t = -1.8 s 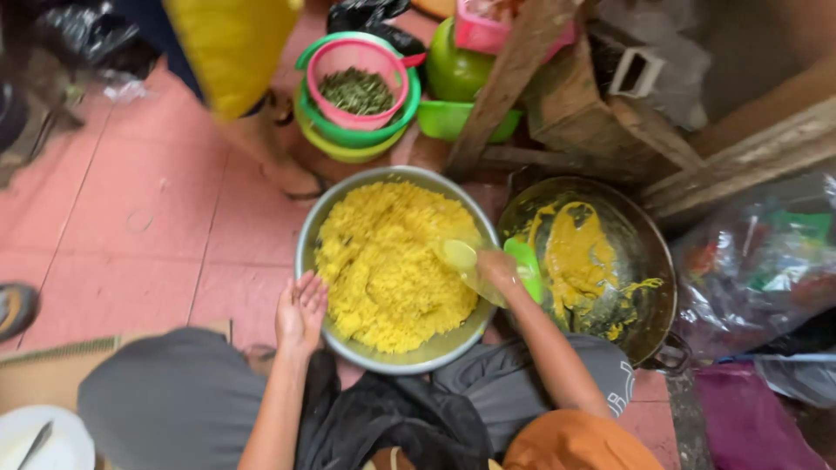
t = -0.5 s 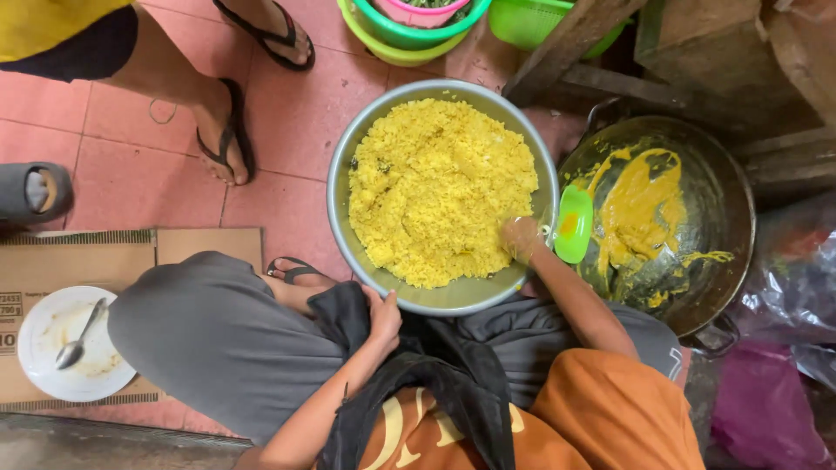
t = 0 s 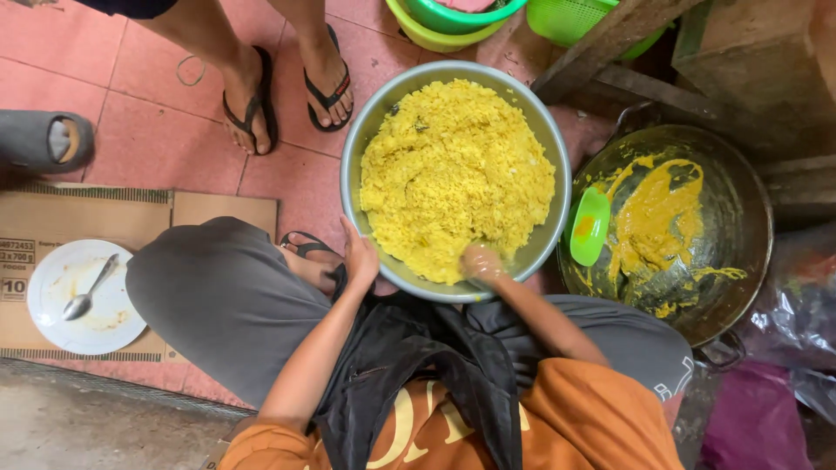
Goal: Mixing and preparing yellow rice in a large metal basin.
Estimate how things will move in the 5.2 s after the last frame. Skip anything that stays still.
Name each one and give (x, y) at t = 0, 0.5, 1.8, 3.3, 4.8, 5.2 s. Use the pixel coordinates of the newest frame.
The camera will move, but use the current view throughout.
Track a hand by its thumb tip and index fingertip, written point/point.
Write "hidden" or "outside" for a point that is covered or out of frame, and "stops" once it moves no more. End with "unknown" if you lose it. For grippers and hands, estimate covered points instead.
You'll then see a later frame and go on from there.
pale rice paddle wrapped in clear plastic: (473, 261) (432, 249) (466, 136) (416, 242) (486, 180) (438, 236)
right hand: (463, 261)/(469, 263) (422, 243)/(423, 248) (463, 145)/(465, 146) (427, 249)/(425, 247) (492, 189)/(495, 194) (445, 238)/(446, 238)

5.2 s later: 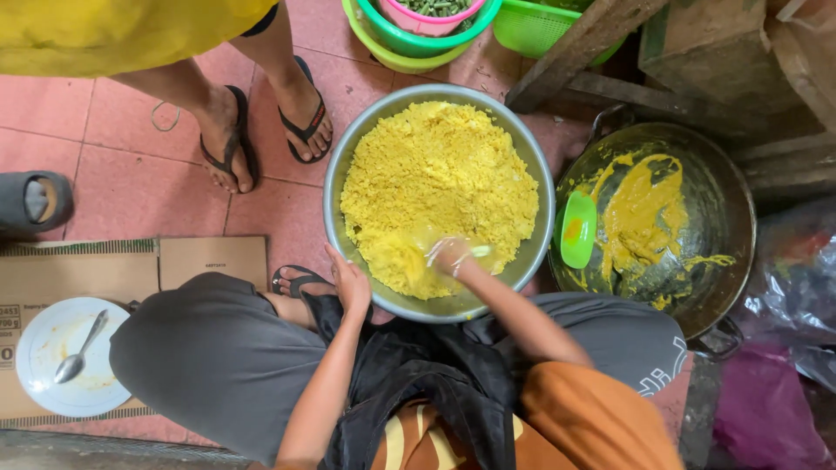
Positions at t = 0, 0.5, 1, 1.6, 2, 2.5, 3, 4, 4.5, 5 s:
pale rice paddle wrapped in clear plastic: (431, 252) (420, 237) (489, 224) (419, 217) (431, 263) (438, 237) (453, 229) (523, 194) (503, 223) (469, 274)
large metal basin of yellow rice: (439, 202) (444, 203) (439, 200) (432, 204) (442, 201) (441, 196) (455, 197) (433, 164) (423, 182) (443, 201)
left hand: (351, 262)/(322, 244) (354, 259)/(327, 240) (349, 260)/(322, 242) (341, 257)/(315, 236) (352, 250)/(324, 230) (357, 249)/(324, 231) (354, 224)/(331, 201) (335, 223)/(319, 220) (328, 238)/(310, 223) (338, 221)/(322, 203)
right hand: (439, 253)/(439, 253) (428, 242)/(433, 241) (479, 218)/(484, 227) (419, 225)/(420, 226) (440, 264)/(445, 262) (450, 247)/(453, 247) (456, 244)/(462, 242) (539, 194)/(546, 196) (493, 215)/(493, 220) (458, 270)/(460, 269)

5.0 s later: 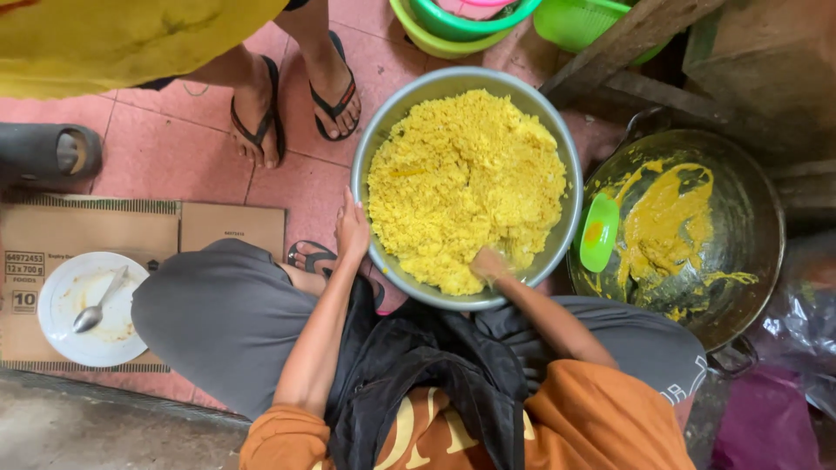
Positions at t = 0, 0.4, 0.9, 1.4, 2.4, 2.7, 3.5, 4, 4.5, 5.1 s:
pale rice paddle wrapped in clear plastic: (483, 265) (464, 248) (438, 225) (461, 148) (515, 231) (463, 255) (402, 225) (427, 209) (479, 171) (502, 237)
large metal basin of yellow rice: (466, 188) (473, 179) (464, 180) (460, 181) (465, 167) (471, 177) (471, 183) stops
left hand: (360, 201)/(344, 181) (364, 190)/(349, 169) (354, 186)/(341, 167) (349, 188)/(337, 169) (357, 178)/(343, 159) (361, 185)/(349, 166) (359, 189)/(349, 168) stops
right hand: (472, 259)/(474, 259) (433, 220)/(433, 212) (435, 207)/(427, 211) (469, 160)/(457, 164) (516, 227)/(517, 222) (452, 252)/(456, 255) (396, 199)/(394, 206) (419, 183)/(426, 192) (479, 163)/(478, 172) (503, 242)/(513, 230)

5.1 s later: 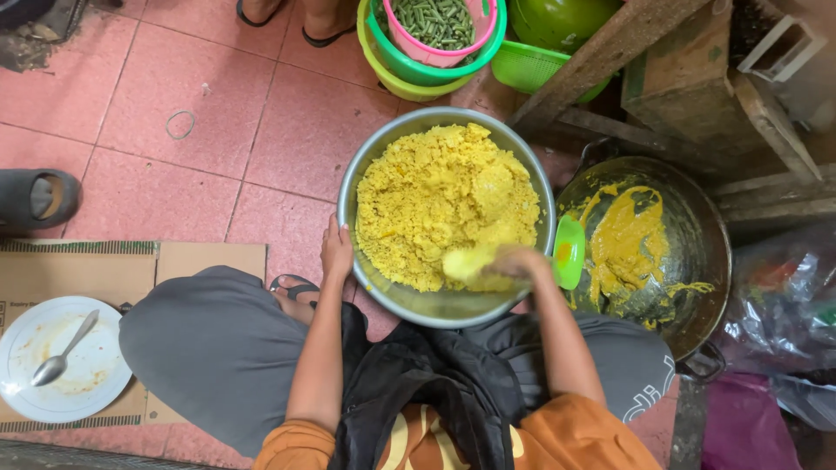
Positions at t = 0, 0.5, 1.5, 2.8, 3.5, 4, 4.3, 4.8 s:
pale rice paddle wrapped in clear plastic: (478, 264) (418, 274) (467, 194) (523, 246) (436, 259) (542, 241) (472, 279) (457, 275)
right hand: (480, 269)/(489, 257) (405, 275)/(415, 277) (477, 187)/(467, 199) (526, 260)/(536, 265) (434, 270)/(436, 270) (533, 239)/(538, 240) (479, 279)/(485, 276) (452, 282)/(447, 285)

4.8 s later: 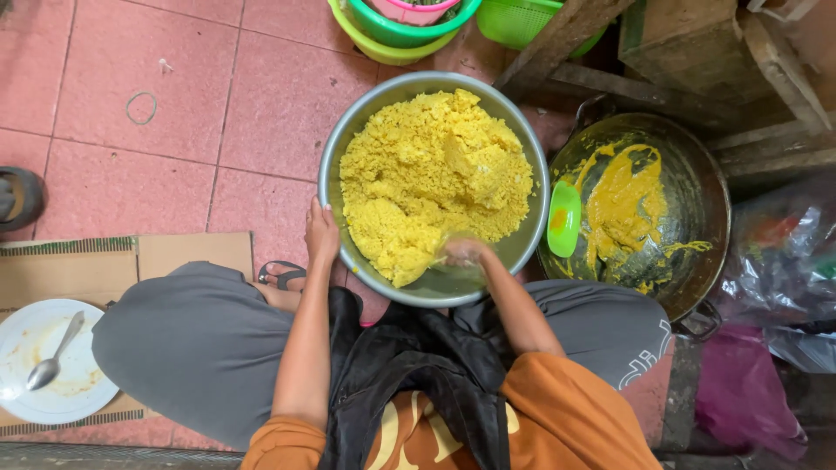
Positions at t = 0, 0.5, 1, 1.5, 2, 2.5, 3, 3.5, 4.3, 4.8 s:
pale rice paddle wrapped in clear plastic: (447, 252) (492, 197) (498, 239) (446, 269) (444, 208) (482, 193) (461, 236) (439, 225) (472, 252) (458, 269)
large metal basin of yellow rice: (434, 188) (433, 190) (430, 196) (434, 203) (438, 191) (428, 188) (423, 191) (427, 230) stops
left hand: (326, 206)/(314, 194) (326, 206)/(316, 193) (321, 210)/(310, 196) (322, 206)/(314, 196) (314, 206)/(306, 195) (323, 213)/(309, 196) (319, 213)/(306, 196) (363, 177)/(340, 148) (379, 231)/(373, 197) (383, 286)/(390, 253)
right hand: (441, 259)/(437, 262) (497, 205)/(504, 205) (482, 241)/(484, 238) (437, 275)/(439, 272) (454, 215)/(458, 225) (491, 196)/(498, 195) (444, 236)/(447, 238) (461, 238)/(462, 233) (498, 266)/(499, 264) (499, 279)/(498, 276)

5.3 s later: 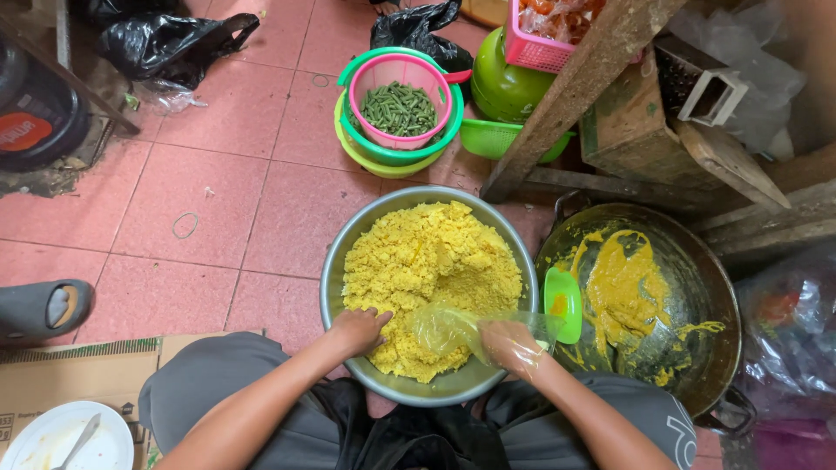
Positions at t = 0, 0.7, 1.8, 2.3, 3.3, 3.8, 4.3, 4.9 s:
pale rice paddle wrapped in clear plastic: (452, 329) (447, 337) (445, 344) stops
right hand: (489, 339)/(489, 334) (486, 347)/(486, 342) (482, 352)/(481, 347) stops

